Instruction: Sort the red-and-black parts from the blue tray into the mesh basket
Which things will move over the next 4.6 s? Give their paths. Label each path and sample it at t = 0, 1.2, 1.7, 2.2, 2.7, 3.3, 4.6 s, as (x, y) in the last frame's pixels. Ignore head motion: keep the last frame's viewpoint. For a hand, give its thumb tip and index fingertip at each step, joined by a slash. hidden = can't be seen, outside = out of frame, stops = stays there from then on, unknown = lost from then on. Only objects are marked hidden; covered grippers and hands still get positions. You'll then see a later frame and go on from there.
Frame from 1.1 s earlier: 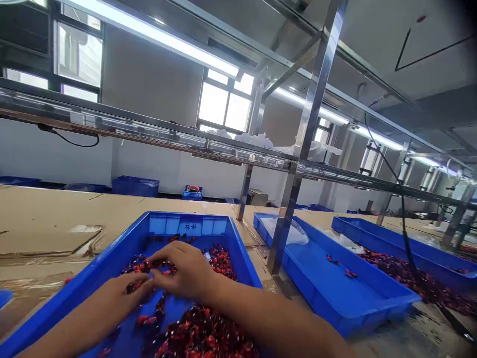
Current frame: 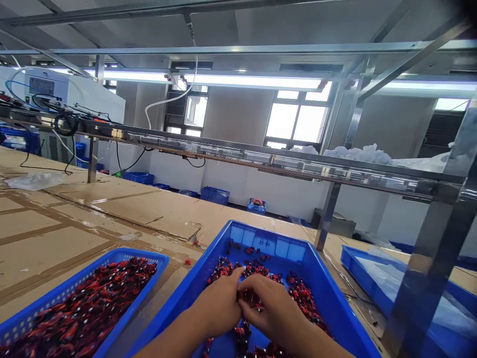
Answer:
handful of red-and-black parts: (242, 295) (244, 297) (239, 302) (235, 296) (238, 294) (235, 303) (237, 299)
left hand: (237, 303)/(246, 270) (253, 263)/(253, 306) (245, 254)/(256, 295) (242, 266)/(251, 282) (244, 268)/(253, 288) (235, 250)/(241, 290) (234, 251)/(252, 276)
right hand: (245, 302)/(238, 294) (255, 268)/(252, 279) (255, 292)/(247, 282) (266, 277)/(262, 278) (253, 302)/(246, 290) (268, 268)/(265, 282) (254, 277)/(252, 292)

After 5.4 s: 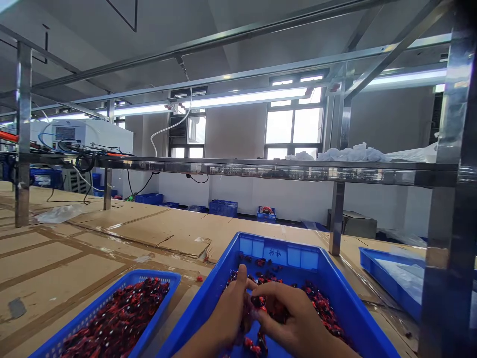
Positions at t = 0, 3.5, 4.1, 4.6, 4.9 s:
handful of red-and-black parts: (248, 310) (244, 308) (228, 292) (228, 287) (231, 292)
left hand: (242, 265)/(263, 294) (243, 266)/(254, 280) (222, 259)/(230, 269) (221, 256)/(231, 267) (226, 262)/(238, 271)
right hand: (258, 312)/(257, 305) (243, 295)/(250, 303) (234, 325)/(248, 309) (259, 293)/(251, 281) (238, 319)/(230, 320)

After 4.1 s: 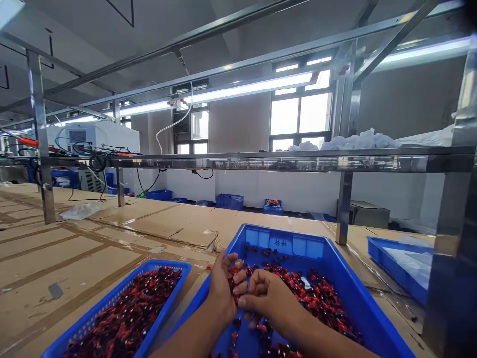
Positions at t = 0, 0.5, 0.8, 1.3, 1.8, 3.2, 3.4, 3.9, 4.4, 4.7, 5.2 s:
handful of red-and-black parts: (234, 277) (233, 273) (237, 277) (241, 282) (242, 283) (250, 289) (255, 294) (251, 289) (251, 287) (251, 285) (248, 282)
left hand: (227, 248)/(235, 257) (227, 245)/(236, 255) (232, 251)/(242, 259) (235, 252)/(246, 263) (235, 247)/(250, 269) (256, 266)/(260, 284) (262, 294)/(267, 280) (251, 260)/(261, 268) (256, 284)/(261, 265) (254, 277)/(261, 265) (247, 257)/(255, 262)
right hand: (239, 305)/(253, 292) (262, 278)/(254, 268) (243, 300)/(235, 300) (248, 299)/(249, 290) (248, 299)/(248, 294) (259, 303)/(253, 295) (264, 282)/(265, 270) (264, 281)/(262, 276) (265, 269)/(270, 276) (261, 270)/(263, 277) (263, 271)/(265, 279)

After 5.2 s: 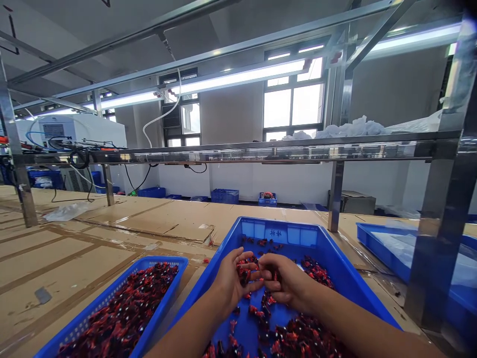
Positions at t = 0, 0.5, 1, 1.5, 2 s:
left hand: (243, 249)/(251, 253) (242, 245)/(255, 251) (239, 249)/(250, 252) (236, 244)/(251, 253) (254, 270)/(256, 250)
right hand: (259, 262)/(261, 268) (253, 286)/(242, 284) (254, 271)/(251, 268) (248, 296)/(236, 287) (249, 285)/(244, 271)

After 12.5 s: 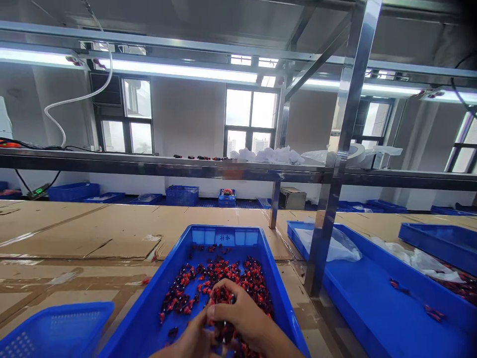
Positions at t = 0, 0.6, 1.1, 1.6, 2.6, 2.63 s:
handful of red-and-black parts: (221, 326) (211, 336) (216, 341) stops
left hand: (214, 299)/(230, 333) (223, 298)/(236, 304) (218, 304)/(233, 309) (220, 299)/(233, 322) (215, 299)/(229, 325) (214, 299)/(229, 325)
right hand: (208, 319)/(209, 300) (209, 305)/(206, 302) (227, 279)/(216, 283) (231, 273)/(220, 280) (231, 273)/(226, 281) (231, 273)/(226, 281)

